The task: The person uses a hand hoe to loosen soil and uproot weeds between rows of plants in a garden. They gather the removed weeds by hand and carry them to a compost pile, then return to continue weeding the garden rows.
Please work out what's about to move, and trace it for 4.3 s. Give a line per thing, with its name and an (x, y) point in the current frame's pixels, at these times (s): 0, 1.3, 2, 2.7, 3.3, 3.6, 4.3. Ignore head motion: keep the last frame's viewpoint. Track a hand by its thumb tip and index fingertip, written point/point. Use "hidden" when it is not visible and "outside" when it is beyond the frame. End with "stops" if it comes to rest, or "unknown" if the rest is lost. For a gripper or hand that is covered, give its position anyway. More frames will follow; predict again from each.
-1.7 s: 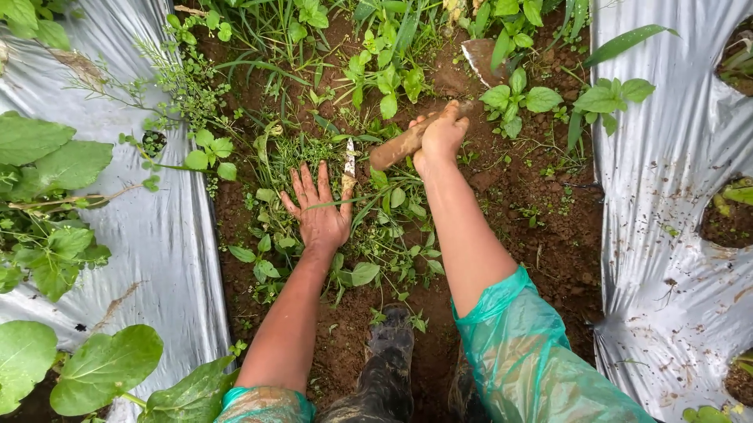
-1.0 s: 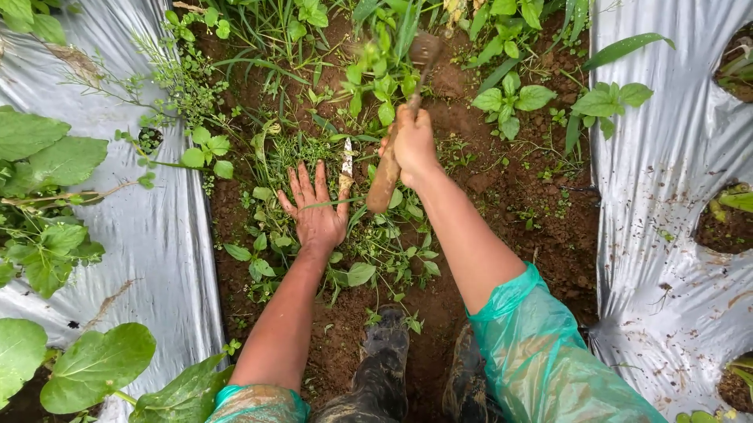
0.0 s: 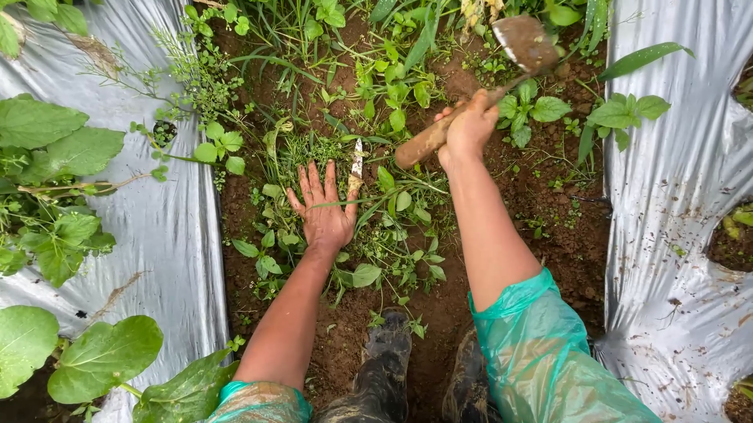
hand hoe with wooden handle: (486, 100) (448, 119) (478, 95) (475, 121) (476, 141) (438, 161) (491, 105)
right hand: (484, 92)/(477, 96) (442, 126)/(435, 130) (468, 99)/(460, 100) (467, 124)/(459, 123) (467, 146)/(460, 145) (436, 171)/(427, 169) (483, 107)/(473, 108)

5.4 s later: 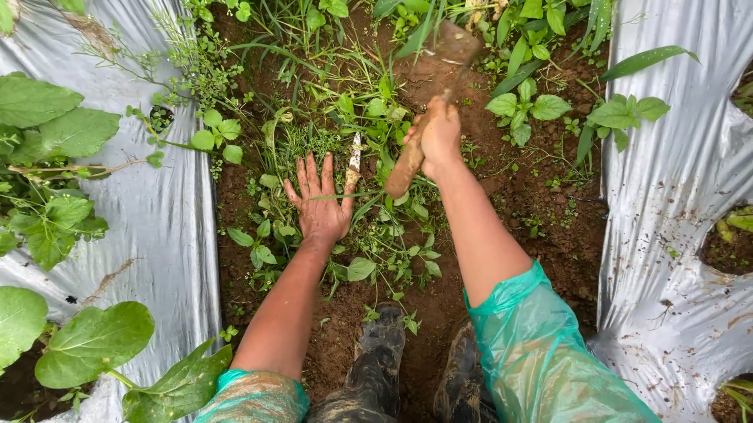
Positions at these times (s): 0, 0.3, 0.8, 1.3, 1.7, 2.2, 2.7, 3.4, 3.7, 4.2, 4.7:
hand hoe with wooden handle: (441, 103) (407, 122) (407, 149) (375, 169) (447, 131) (430, 172) (416, 206) (463, 225) (437, 236) (454, 227) (463, 222)
small knife with yellowish handle: (353, 167) (353, 167) (330, 163) (317, 162) (310, 165) (316, 168) (334, 171) (359, 180) (353, 178) (332, 177) (320, 179)
bunch of uprooted green weeds: (360, 200) (360, 200) (360, 200) (349, 189) stops
left hand: (352, 184)/(328, 154) (361, 195)/(331, 165) (334, 196)/(324, 189) (326, 190)/(320, 186) (317, 193)/(315, 189) (324, 195)/(319, 195) (336, 199)/(334, 192) (362, 208)/(353, 198) (357, 206)/(348, 198) (337, 204)/(327, 203) (326, 205)/(318, 194)
right hand: (434, 100)/(428, 105) (403, 129)/(394, 134) (403, 162)/(397, 163) (373, 181)/(366, 181) (439, 137)/(433, 138) (425, 183)/(417, 181) (415, 216)/(403, 215) (458, 231)/(448, 233) (431, 241)/(420, 241) (443, 232)/(436, 229) (456, 224)/(447, 224)

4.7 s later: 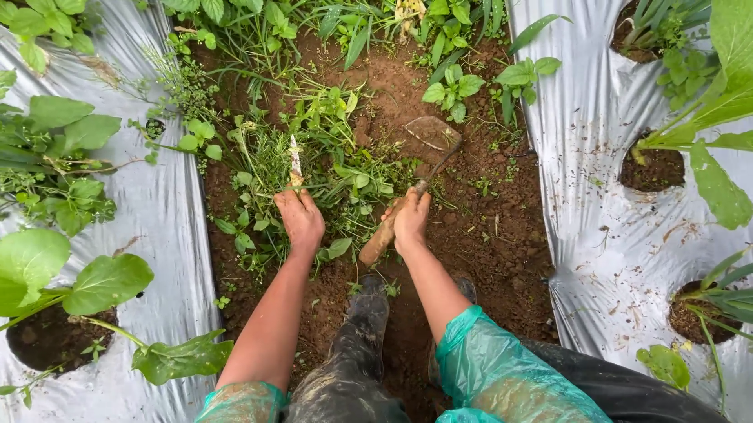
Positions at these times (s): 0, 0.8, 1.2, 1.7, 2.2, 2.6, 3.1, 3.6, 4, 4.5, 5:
hand hoe with wooden handle: (420, 188) (372, 178) (388, 121) (351, 137) (368, 194) (426, 182) (328, 167) (373, 175) (378, 175) (374, 180) (342, 202)
small knife with yellowish handle: (295, 173) (288, 162) (284, 162) (266, 169) (288, 175) (332, 170) (262, 188) (268, 164) (278, 137) stops
bunch of uprooted green weeds: (318, 179) (317, 174) (310, 172) (306, 169) (327, 188) (357, 177) (347, 165) (346, 167) stops
left hand: (302, 192)/(295, 186) (297, 185)/(285, 176) (294, 187)/(282, 178) (284, 190)/(269, 184) (299, 195)/(289, 187) (334, 187)/(330, 172) (279, 204)/(272, 199) (284, 182)/(270, 176) (286, 184)/(272, 159) (264, 226)/(260, 221) (285, 230)/(291, 231)
right hand: (414, 190)/(408, 193) (370, 186)/(364, 188) (383, 125)/(376, 129) (348, 143)/(343, 150) (372, 204)/(370, 206) (430, 192)/(429, 193) (330, 176)/(326, 178) (379, 184)/(372, 186) (383, 182)/(377, 184) (376, 187)/(373, 189) (340, 211)/(344, 213)

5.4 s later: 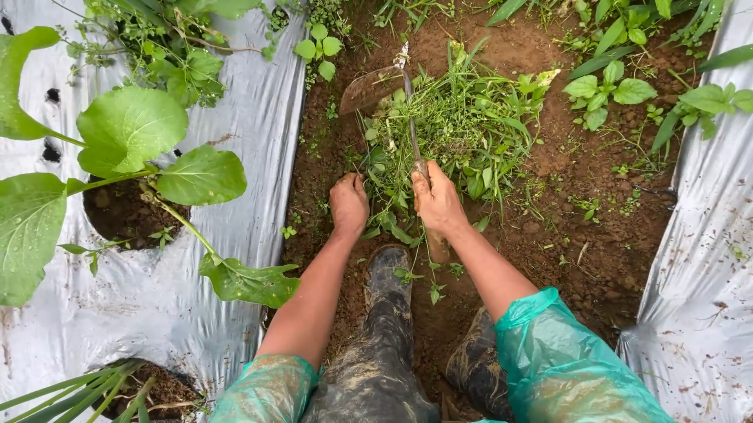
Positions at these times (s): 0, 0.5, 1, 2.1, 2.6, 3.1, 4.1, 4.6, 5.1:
hand hoe with wooden handle: (420, 168) (425, 165) (471, 176) (513, 200) (549, 203) (542, 174) (506, 142) (482, 145) (471, 160)
small knife with yellowish handle: (400, 61) (400, 61) (400, 61) (400, 61) (400, 61) (400, 61) (391, 93) (384, 88) (453, 126)
bunch of uprooted green weeds: (447, 135) (447, 135) (462, 133) (487, 135) (490, 144) (500, 131) (532, 94) stops
left hand: (359, 181)/(363, 183) (380, 202)/(381, 197) (418, 205)/(406, 189) (449, 214)/(439, 193) (458, 230)/(458, 207) (424, 196)/(428, 193) (390, 113)/(384, 97) (384, 115)/(380, 106) (442, 147)/(442, 150)
right hand: (418, 174)/(415, 185) (424, 170)/(424, 181) (475, 184)/(473, 188) (511, 205)/(514, 215) (550, 208)/(553, 216) (544, 178)/(546, 201) (503, 144)/(504, 161) (484, 151)/(471, 165) (476, 169)/(461, 178)

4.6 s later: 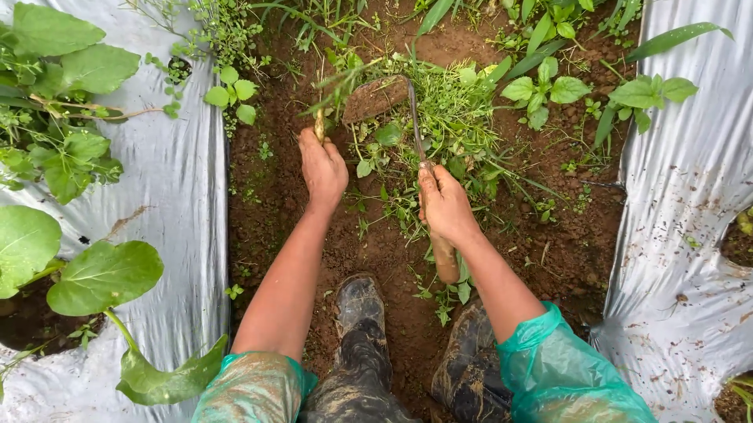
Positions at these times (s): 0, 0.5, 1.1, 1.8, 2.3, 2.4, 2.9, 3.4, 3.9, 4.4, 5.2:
hand hoe with wooden handle: (425, 167) (417, 183) (414, 189) (422, 188) (433, 191) (435, 191) (419, 198) (424, 199) (441, 196) (416, 79) (486, 155)
small knife with yellowish handle: (320, 115) (395, 147) (388, 149) (378, 142) (371, 139) (377, 142) (396, 147) (382, 139) (387, 144) (325, 141) (310, 132)
bunch of uprooted green weeds: (435, 129) (435, 129) (435, 129) (435, 129) (435, 129) (435, 129) (435, 129) (435, 129) (435, 129) (435, 129) (434, 154)
left hand: (325, 143)/(319, 134) (388, 169)/(390, 170) (382, 172)/(374, 173) (370, 167)/(357, 163) (362, 163)/(352, 161) (371, 166)/(359, 163) (386, 166)/(378, 168) (374, 163)/(364, 162) (375, 167)/(373, 165) (322, 168)/(337, 163) (339, 161)/(325, 137)
right hand: (427, 173)/(418, 188) (422, 192)/(410, 203) (420, 196)/(406, 206) (424, 197)/(410, 203) (437, 199)/(420, 203) (436, 200)/(422, 205) (421, 210)/(409, 214) (427, 210)/(414, 214) (440, 204)/(427, 206) (412, 90)/(406, 90) (494, 168)/(489, 153)

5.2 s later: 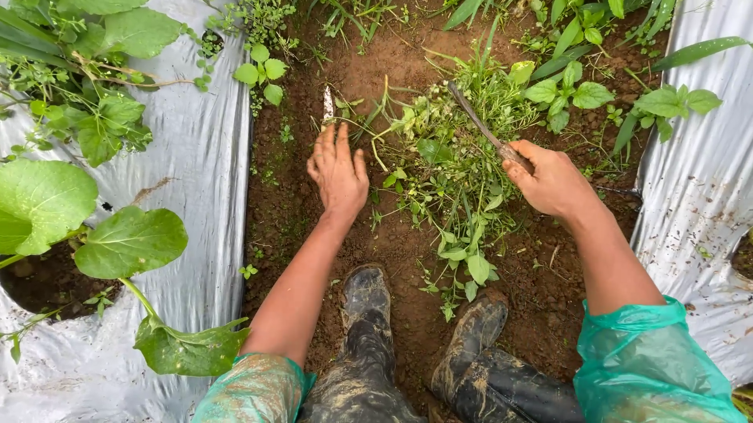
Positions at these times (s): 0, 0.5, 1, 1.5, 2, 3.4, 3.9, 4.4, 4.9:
hand hoe with wooden handle: (507, 153) (417, 122) (500, 172) (510, 91) (466, 188) (527, 159) (491, 233) (462, 271) (462, 288)
small knife with yellowish handle: (328, 120) (333, 144) stops
bunch of uprooted green weeds: (459, 147) (464, 132) (466, 138) (456, 140) (451, 155) (458, 174) (456, 179) (446, 195) (447, 199)
left hand: (356, 150)/(344, 125) (410, 180)/(405, 162) (409, 162)/(391, 133) (437, 188)/(412, 165) (429, 160)/(399, 153) (462, 146)/(423, 140) (474, 198)/(415, 168) (457, 213)/(402, 195) (449, 195)/(394, 186)
right hand: (515, 166)/(510, 151) (424, 135)/(416, 127) (508, 186)/(502, 167) (509, 101)/(507, 88) (467, 201)/(470, 183) (528, 171)/(528, 153) (487, 250)/(495, 226) (455, 275)/(462, 257) (456, 293)/(462, 271)

